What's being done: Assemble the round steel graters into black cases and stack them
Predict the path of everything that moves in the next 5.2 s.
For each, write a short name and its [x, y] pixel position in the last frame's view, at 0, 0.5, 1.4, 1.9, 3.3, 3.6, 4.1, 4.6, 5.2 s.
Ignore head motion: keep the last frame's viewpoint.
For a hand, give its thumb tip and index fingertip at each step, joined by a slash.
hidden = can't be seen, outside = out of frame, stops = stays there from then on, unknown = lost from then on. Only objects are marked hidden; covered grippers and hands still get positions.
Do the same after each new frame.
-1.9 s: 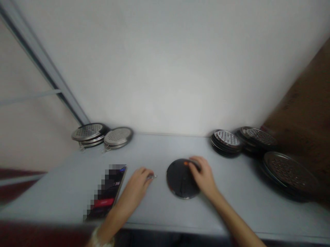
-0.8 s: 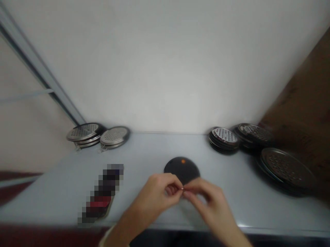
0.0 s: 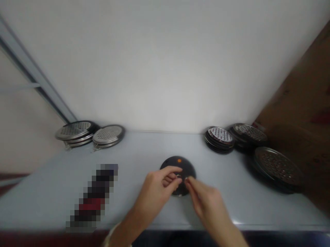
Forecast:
small metal clip: [181, 178] [186, 183] [187, 180] hidden [188, 183] [189, 182] [182, 184] [178, 189] [175, 189]
left hand: [182, 181]/[184, 176] [191, 182]/[183, 180] [194, 182]/[188, 186] [192, 182]/[190, 186] [192, 181]/[186, 179] [193, 180]/[185, 177] [182, 171]/[180, 171] [176, 187]/[181, 191] [171, 188]/[174, 195]
right hand: [188, 186]/[182, 182] [191, 186]/[183, 184] [187, 186]/[183, 191] [189, 186]/[185, 195] [192, 188]/[185, 192] [193, 187]/[185, 187] [182, 188]/[178, 199] [181, 191]/[176, 184] [181, 193]/[175, 194]

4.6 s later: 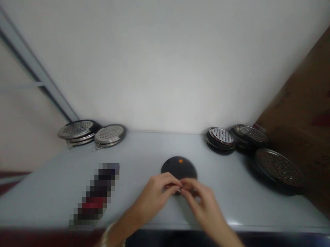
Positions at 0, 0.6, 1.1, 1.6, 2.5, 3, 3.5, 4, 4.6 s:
steel grater in black case with orange sticker: [179, 173] [179, 173] [178, 174] [179, 176] [110, 133] [104, 131] [107, 130] stops
round black case with pale sticker: [221, 141] [221, 141] [221, 141] [221, 141] [221, 141] [221, 141] [221, 141] [222, 140] [184, 181]
perforated steel grater disc: [221, 134] [221, 134] [221, 134] [221, 134] [221, 134] [221, 134] [221, 134] [223, 134] [183, 168]
left hand: [177, 187]/[183, 190] [172, 188]/[175, 195] [172, 188]/[175, 196] [180, 204]/[182, 184] [99, 137]/[100, 137] [104, 138]/[102, 139] unknown
right hand: [182, 191]/[178, 184] [182, 193]/[176, 194] [184, 196]/[174, 192] [186, 192]/[181, 195] [194, 195]/[189, 197] [195, 195]/[190, 196] [224, 153]/[226, 144] [220, 147]/[222, 145] [201, 192]/[194, 185]

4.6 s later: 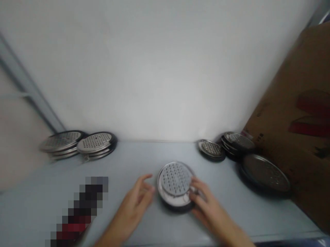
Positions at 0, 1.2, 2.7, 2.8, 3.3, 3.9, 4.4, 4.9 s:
round black case with pale sticker: [177, 193] [189, 199] [210, 177] stops
round cream metal base tray: [176, 190] [185, 194] [175, 210] [175, 211] [178, 210] [176, 207] [175, 208] [173, 207]
perforated steel grater disc: [176, 179] [144, 182] [142, 182] [141, 182] [175, 210] [174, 206] stops
rimmed perforated steel lid: [176, 185] [144, 188] [141, 188] [138, 190] [138, 186] stops
left hand: [153, 187]/[153, 178] [138, 185]/[141, 176] [141, 191]/[137, 178] [141, 190]/[137, 177] [170, 240]/[174, 205] [170, 233]/[172, 200] [169, 228]/[179, 206] [166, 230]/[168, 191]
right hand: [195, 204]/[187, 197] [202, 200]/[198, 184] [195, 189]/[188, 187] [194, 189]/[188, 188] [195, 187]/[189, 188] [192, 193]/[187, 191] [190, 202]/[183, 195] [181, 204]/[179, 193]

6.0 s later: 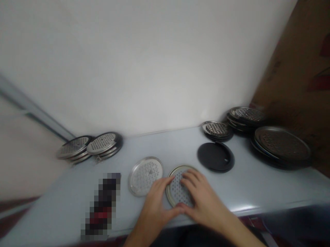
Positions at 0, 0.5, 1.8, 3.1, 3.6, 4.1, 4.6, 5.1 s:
round cream metal base tray: [183, 188] [184, 190] [193, 199] [191, 194] stops
perforated steel grater disc: [184, 188] [184, 189] [193, 198] [191, 192] stops
left hand: [181, 206]/[174, 179] [168, 190]/[173, 181] [187, 226]/[186, 219] [189, 217]/[189, 212] [189, 217]/[189, 216] [189, 218]/[189, 214] stops
right hand: [181, 206]/[179, 182] [183, 204]/[179, 183] [201, 224]/[191, 189] [202, 214]/[194, 185] [203, 215]/[195, 185] [203, 214]/[196, 186] [203, 214]/[198, 186] [204, 212]/[201, 188]

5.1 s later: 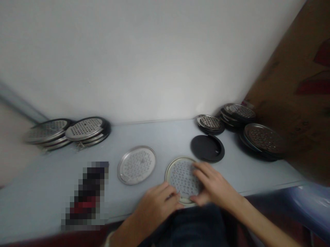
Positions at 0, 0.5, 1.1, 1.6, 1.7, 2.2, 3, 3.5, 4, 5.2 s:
round black case with pale sticker: [207, 148] [207, 148] [207, 148] [207, 148] [207, 148] [207, 148] [207, 148] [207, 150] [208, 161] [186, 171]
round cream metal base tray: [184, 182] [182, 181] [173, 175] [173, 175] [173, 177] [172, 179] [172, 176] [174, 178] [174, 177] [182, 179]
perforated steel grater disc: [184, 180] [182, 180] [173, 174] [173, 175] [173, 176] hidden hidden hidden hidden hidden
rimmed perforated steel lid: [137, 165] [137, 165] [135, 159] [140, 153] [149, 158] [172, 174] [171, 172] [174, 174] [173, 173] [181, 174]
left hand: [184, 204]/[180, 200] [180, 203]/[177, 198] [140, 172]/[141, 173] [126, 161]/[124, 163] [136, 165]/[134, 166] [152, 168]/[158, 164] [157, 168]/[162, 158] [185, 201]/[182, 164] [182, 194]/[183, 163] [176, 201]/[177, 173]
right hand: [193, 198]/[192, 177] [188, 203]/[185, 166] [175, 186]/[181, 163] [175, 191]/[182, 164] [175, 194]/[184, 161] [177, 196]/[182, 161] [175, 196]/[178, 164] [215, 152]/[218, 142] [220, 157]/[216, 146] [196, 163]/[194, 154]

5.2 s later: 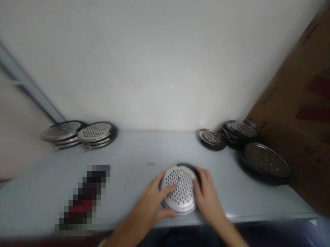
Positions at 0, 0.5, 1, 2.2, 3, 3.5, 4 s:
round black case with pale sticker: [185, 185] [187, 187] [183, 185] [175, 171] [176, 179] stops
small metal clip: [151, 164] [151, 164] [151, 164] [151, 164] [152, 169] [171, 207] [175, 192]
left hand: [172, 217]/[175, 186] [182, 222]/[182, 188] [166, 201]/[167, 171] [164, 173]/[160, 182] [153, 168]/[154, 170] [154, 200]/[162, 199] [127, 184]/[127, 184]
right hand: [195, 178]/[193, 168] [197, 177]/[192, 168] [202, 178]/[196, 173] [182, 163]/[178, 154] [190, 169]/[186, 165] [171, 220]/[174, 231] [174, 194]/[177, 212]

